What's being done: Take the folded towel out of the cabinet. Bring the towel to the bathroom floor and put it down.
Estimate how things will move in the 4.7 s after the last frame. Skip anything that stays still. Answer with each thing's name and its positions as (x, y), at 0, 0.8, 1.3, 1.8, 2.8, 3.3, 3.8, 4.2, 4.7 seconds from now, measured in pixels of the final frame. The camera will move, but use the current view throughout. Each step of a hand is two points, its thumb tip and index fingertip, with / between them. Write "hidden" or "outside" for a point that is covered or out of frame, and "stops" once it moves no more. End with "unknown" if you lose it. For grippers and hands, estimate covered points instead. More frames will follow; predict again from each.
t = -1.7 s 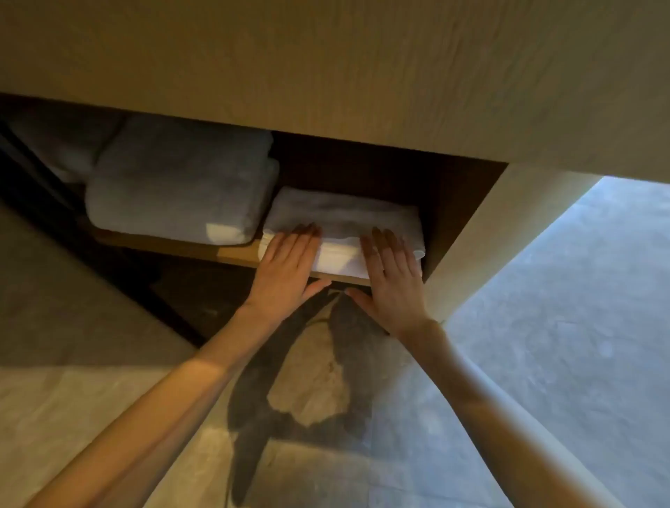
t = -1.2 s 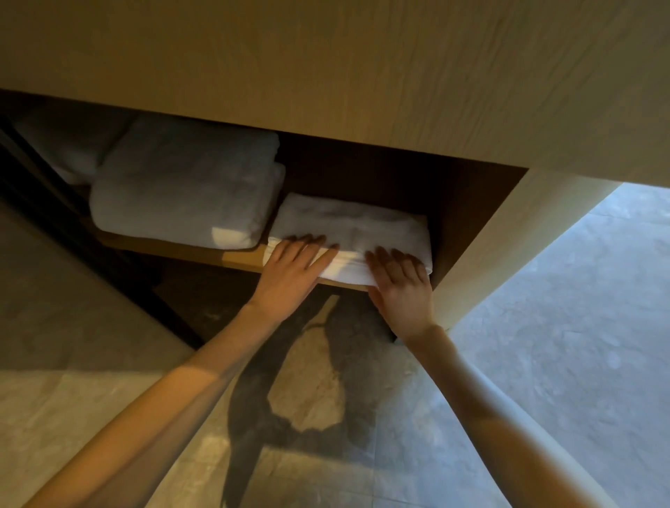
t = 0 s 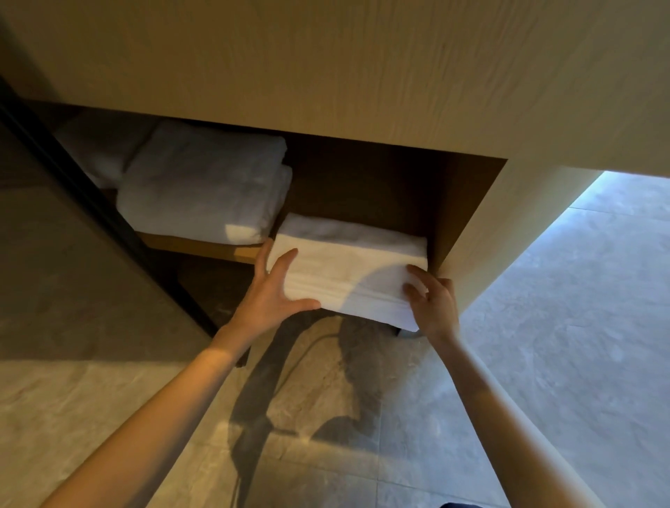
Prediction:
white towel: (350, 268) (347, 285) (349, 329) hidden hidden hidden hidden hidden hidden
left hand: (318, 300)/(296, 250) (283, 280)/(296, 251) (262, 356)/(276, 278) unknown
right hand: (408, 282)/(412, 265) (411, 310)/(404, 273) (448, 372)/(433, 297) unknown

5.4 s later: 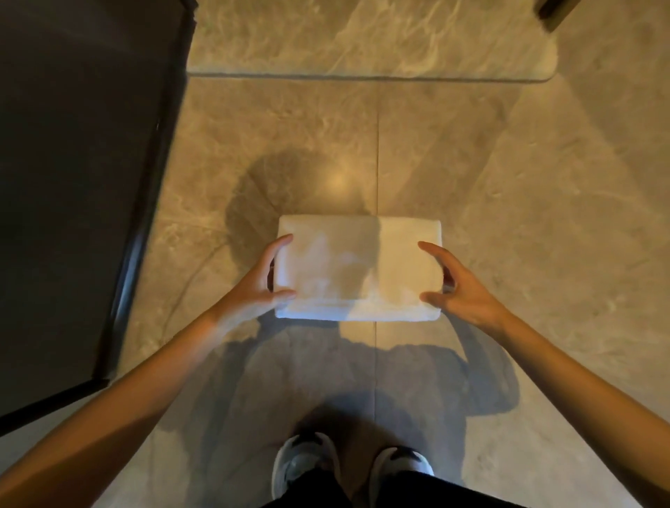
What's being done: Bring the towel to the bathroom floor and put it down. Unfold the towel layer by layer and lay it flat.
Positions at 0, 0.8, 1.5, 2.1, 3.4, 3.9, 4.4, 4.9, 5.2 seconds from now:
white towel: (359, 267) (357, 267) (355, 267) (355, 267) (356, 224) (357, 217) (358, 214) (378, 209) (381, 206)
left hand: (296, 293)/(293, 239) (291, 294)/(282, 266) (284, 281)/(283, 277) (288, 281)/(283, 284) (297, 130)/(294, 134) (305, 184)/(298, 172) (302, 230)/(293, 202) (322, 223)/(312, 208) (325, 220)/(315, 205)
right hand: (422, 295)/(417, 246) (425, 287)/(442, 252) (428, 288)/(442, 295) (427, 288)/(441, 295) (431, 132)/(428, 144) (422, 173)/(423, 169) (425, 234)/(429, 224) (447, 225)/(451, 220) (454, 225)/(456, 214)

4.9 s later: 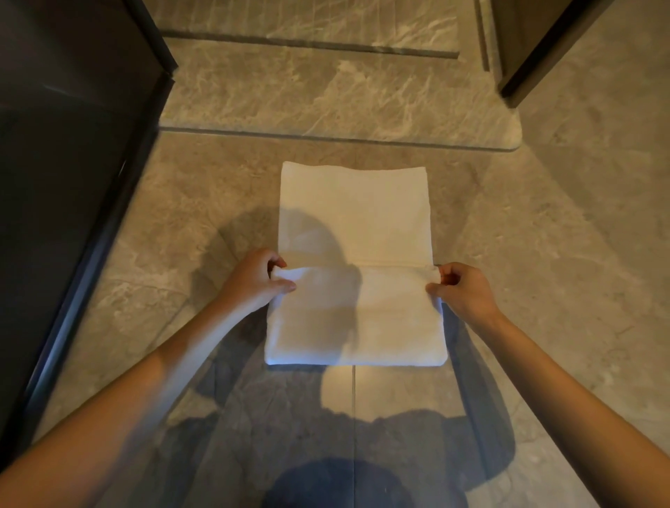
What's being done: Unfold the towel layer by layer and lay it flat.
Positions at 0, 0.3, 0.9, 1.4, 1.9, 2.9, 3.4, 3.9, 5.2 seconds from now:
white towel: (356, 269) (360, 266) (363, 270) (364, 289) (359, 302) (358, 319) (359, 316) (371, 323) (454, 323)
left hand: (295, 284)/(285, 267) (299, 281)/(289, 264) (298, 296)/(298, 276) (281, 426)/(284, 399) (289, 487)/(298, 455) (293, 370)/(282, 338) (303, 374)/(287, 382) (391, 373)/(375, 380) (605, 384)/(596, 363)
right hand: (429, 287)/(434, 282) (437, 288)/(438, 276) (445, 280)/(437, 283) (455, 395)/(450, 391) (434, 464)/(422, 452) (288, 231)/(297, 235) (312, 227)/(312, 238) (389, 206)/(384, 199) (579, 254)/(580, 219)

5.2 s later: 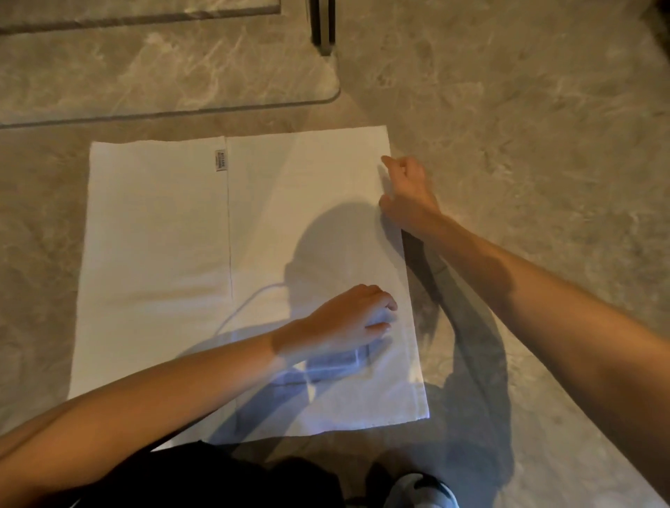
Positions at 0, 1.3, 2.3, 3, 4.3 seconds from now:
white towel: (246, 283) (300, 279) (281, 280) (240, 283) (273, 268)
left hand: (393, 324)/(394, 305) (244, 358)/(215, 341) outside outside (5, 341)/outside
right hand: (387, 198)/(387, 162) (234, 193)/(229, 194) (45, 142)/(37, 141) outside (45, 227)/(54, 193)

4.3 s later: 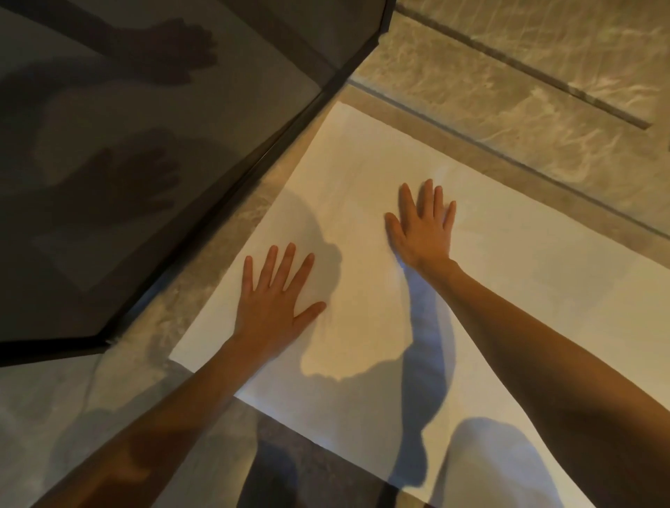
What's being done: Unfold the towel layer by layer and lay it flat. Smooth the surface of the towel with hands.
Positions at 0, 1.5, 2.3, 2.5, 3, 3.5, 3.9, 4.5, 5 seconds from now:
left hand: (319, 301)/(305, 258) (365, 172)/(344, 139) (353, 167)/(346, 130) (357, 168)/(345, 129) (357, 212)/(328, 169) (328, 261)/(302, 220) (300, 280)/(274, 238) (273, 323)/(251, 275) (278, 359)/(269, 312)
right hand: (392, 213)/(408, 185) (399, 161)/(408, 128) (360, 151)/(365, 124) (382, 157)/(395, 130) (389, 192)/(399, 162) (360, 219)/(363, 195) (365, 228)/(373, 203) (273, 316)/(278, 279) (285, 376)/(292, 332)

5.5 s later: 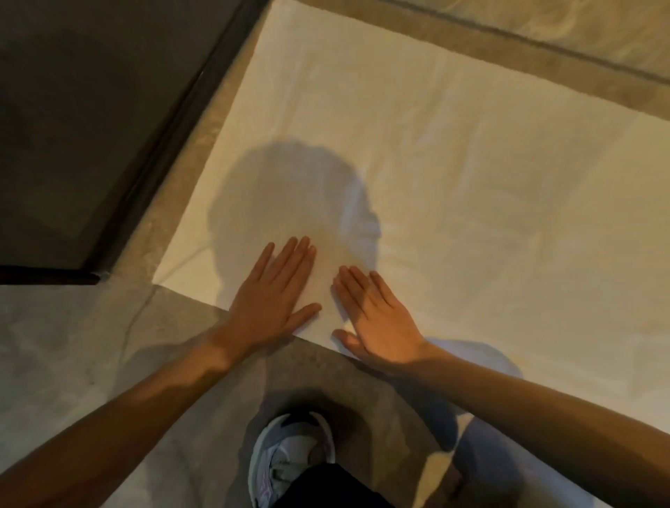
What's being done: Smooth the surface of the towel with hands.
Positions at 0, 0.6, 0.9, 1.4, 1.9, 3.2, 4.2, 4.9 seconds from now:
left hand: (319, 301)/(308, 251) (380, 341)/(380, 286) (455, 368)/(463, 315) (503, 364)/(507, 307) (536, 366)/(536, 312) (583, 251)/(584, 199) (577, 182)/(566, 133) (576, 182)/(567, 132)
right hand: (333, 325)/(338, 278) (426, 369)/(433, 323) (476, 367)/(482, 322) (548, 383)/(563, 340) (603, 400)/(623, 363) (637, 270)/(658, 239) (665, 171)/outside (620, 152)/(638, 122)

